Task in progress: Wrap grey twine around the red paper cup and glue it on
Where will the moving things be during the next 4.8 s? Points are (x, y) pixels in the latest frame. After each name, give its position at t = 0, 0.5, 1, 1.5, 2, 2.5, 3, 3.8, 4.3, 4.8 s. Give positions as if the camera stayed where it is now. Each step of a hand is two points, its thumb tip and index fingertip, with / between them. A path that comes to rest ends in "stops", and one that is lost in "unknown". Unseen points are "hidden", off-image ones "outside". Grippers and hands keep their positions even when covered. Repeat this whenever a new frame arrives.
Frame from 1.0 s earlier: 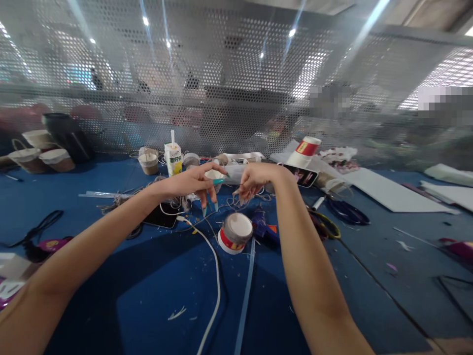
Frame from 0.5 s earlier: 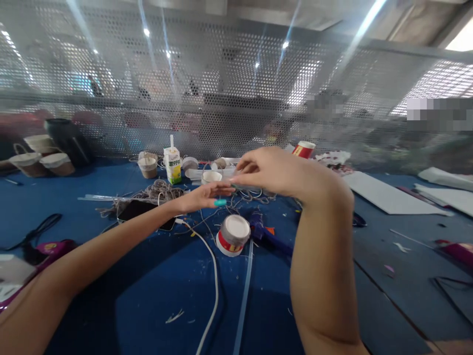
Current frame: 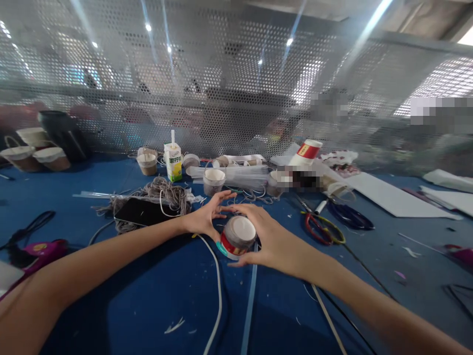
red paper cup wrapped with twine: (238, 237) (236, 228) (229, 215) (228, 216) (226, 210) (227, 213) stops
blue hot glue gun: (269, 237) (269, 237) (269, 237) (269, 237) (269, 237) (268, 223) (293, 235) (271, 243) (273, 245) (275, 245)
left hand: (224, 243)/(239, 189) (234, 249)/(239, 193) (230, 228)/(232, 197) (231, 226)/(231, 201) (229, 220)/(229, 198) (229, 223)/(229, 198) (231, 223)/(229, 199) (232, 229)/(231, 200) stops
right hand: (236, 257)/(230, 208) (237, 228)/(253, 200) (246, 236)/(247, 217) (255, 238)/(276, 231) (271, 251)/(280, 234) (281, 228)/(274, 218) (281, 233)/(279, 232) (269, 240)/(281, 250) (270, 241)/(283, 251) (273, 241)/(285, 250)

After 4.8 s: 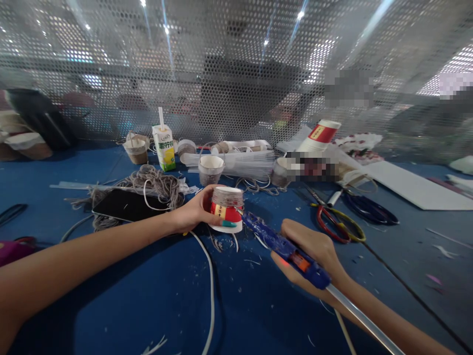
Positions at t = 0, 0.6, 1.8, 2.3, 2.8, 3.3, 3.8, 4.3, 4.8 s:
red paper cup wrapped with twine: (227, 208) (225, 206) (229, 217) (267, 245) outside (321, 232) (228, 182) (232, 193) (227, 196)
blue hot glue gun: (285, 249) (282, 233) (278, 234) stops
grey twine strand: hidden hidden (226, 183) (233, 185) (254, 182) (258, 183) (263, 183) (264, 178) (261, 184)
left hand: (227, 224)/(230, 190) (228, 222)/(225, 186) (214, 146)/(225, 178) (218, 151)/(224, 159) outside/(393, 306) (345, 232)/(330, 169) (219, 169)/(232, 173) (224, 175)/(242, 192) (240, 215)/(225, 187)
right hand: (279, 239)/(295, 251) (284, 234)/(299, 243) (235, 179)/(229, 159) (226, 162)/(245, 175) (243, 132)/(252, 155) (267, 153)/(276, 169) (282, 166)/(278, 190) (284, 171)/(275, 190) (275, 180)/(273, 201)

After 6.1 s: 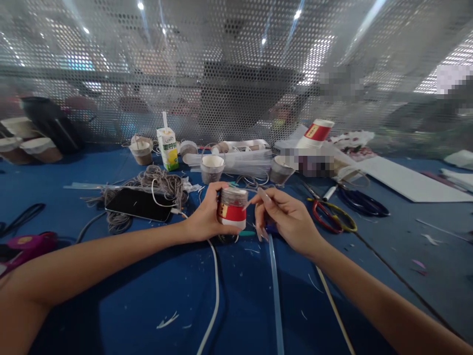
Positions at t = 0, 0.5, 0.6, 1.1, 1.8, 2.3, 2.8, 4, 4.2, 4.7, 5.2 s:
grey twine strand: (253, 193) (249, 206) stops
left hand: (245, 231)/(231, 187) (234, 214)/(240, 189) (228, 205)/(238, 188) (223, 202)/(234, 189) (225, 203)/(233, 189) (227, 206)/(234, 190) (227, 204)/(233, 189) (232, 207)/(231, 189) (234, 213)/(231, 189) (221, 205)/(234, 189) (222, 205)/(234, 189)
right hand: (266, 197)/(256, 204) (257, 209)/(251, 219) (257, 208)/(249, 218) (256, 207)/(249, 217) (254, 205)/(250, 216) (253, 206)/(250, 217) (254, 207)/(250, 218) (251, 208)/(252, 220) (250, 207)/(252, 221) (251, 205)/(250, 218) (252, 203)/(251, 217)

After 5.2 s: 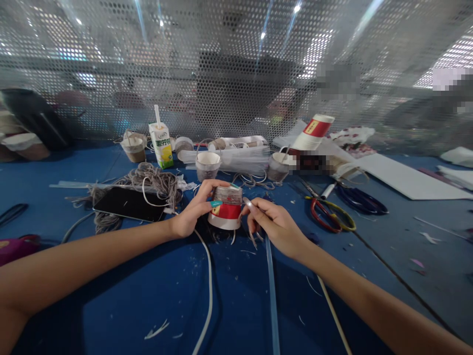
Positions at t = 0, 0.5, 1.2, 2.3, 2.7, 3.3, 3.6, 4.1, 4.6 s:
red paper cup wrapped with twine: (226, 208) (226, 207) (228, 202) (221, 188) (223, 193) (226, 196) stops
blue hot glue gun: hidden hidden hidden (274, 202) (286, 214) (281, 235) stops
grey twine strand: (244, 202) (243, 202) (241, 218) (233, 217) stops
left hand: (217, 204)/(230, 187) (226, 208)/(229, 187) (231, 217)/(223, 185) (225, 197)/(228, 188) (231, 206)/(230, 190) (235, 214)/(230, 191) stops
right hand: (249, 202)/(248, 216) (250, 202)/(246, 216) (258, 230)/(247, 225) (278, 207)/(279, 207) (268, 217)/(274, 219) (271, 226)/(280, 235) (269, 227)/(281, 236) stops

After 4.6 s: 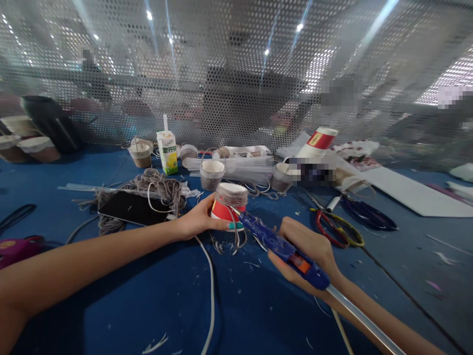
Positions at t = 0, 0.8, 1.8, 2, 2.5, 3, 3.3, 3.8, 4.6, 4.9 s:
red paper cup wrapped with twine: (230, 206) (228, 205) (226, 203) (226, 203) (225, 201) (222, 196) (225, 201) (226, 204) stops
blue hot glue gun: (284, 250) (287, 250) (292, 243) (292, 242) (291, 238) (268, 224) (267, 233) (260, 242) stops
grey twine strand: (235, 227) (228, 222) (223, 220) (222, 219) (222, 217) (223, 213) (228, 216) (232, 219) (240, 217) (243, 213)
left hand: (237, 226)/(235, 200) (235, 225)/(236, 205) (228, 222)/(234, 206) (227, 221)/(235, 206) (226, 219)/(234, 204) (228, 211)/(231, 197) (233, 220)/(234, 203) (239, 223)/(234, 198) stops
right hand: (275, 239)/(288, 250) (277, 237)/(293, 250) (281, 234)/(298, 247) (280, 232)/(301, 247) (283, 231)/(301, 244) (282, 230)/(278, 220) (276, 240)/(271, 210) (271, 237)/(272, 196) (259, 257)/(251, 249) (268, 247)/(263, 243)

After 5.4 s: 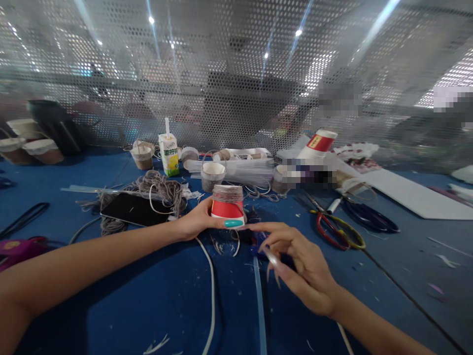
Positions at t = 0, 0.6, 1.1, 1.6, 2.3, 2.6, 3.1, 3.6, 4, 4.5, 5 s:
red paper cup wrapped with twine: (228, 207) (228, 211) (228, 210) (229, 214) (231, 216) (231, 217) (233, 218) (234, 218) (232, 213) stops
left hand: (239, 225)/(239, 205) (229, 230)/(239, 210) (223, 225)/(238, 208) (223, 230)/(240, 215) (236, 236)/(243, 216) (241, 238)/(244, 213) (240, 242)/(238, 206) (240, 241)/(238, 208) (235, 232)/(242, 210) (228, 226)/(242, 211) (228, 232)/(240, 209)
right hand: (277, 252)/(270, 246) (275, 242)/(268, 249) (283, 226)/(276, 239) (281, 249)/(270, 255) (270, 255)/(255, 251) (268, 255)/(255, 252) (262, 256)/(252, 252) (265, 261)/(254, 258) (259, 262)/(248, 254) (258, 259)/(247, 251) (260, 256)/(249, 251)

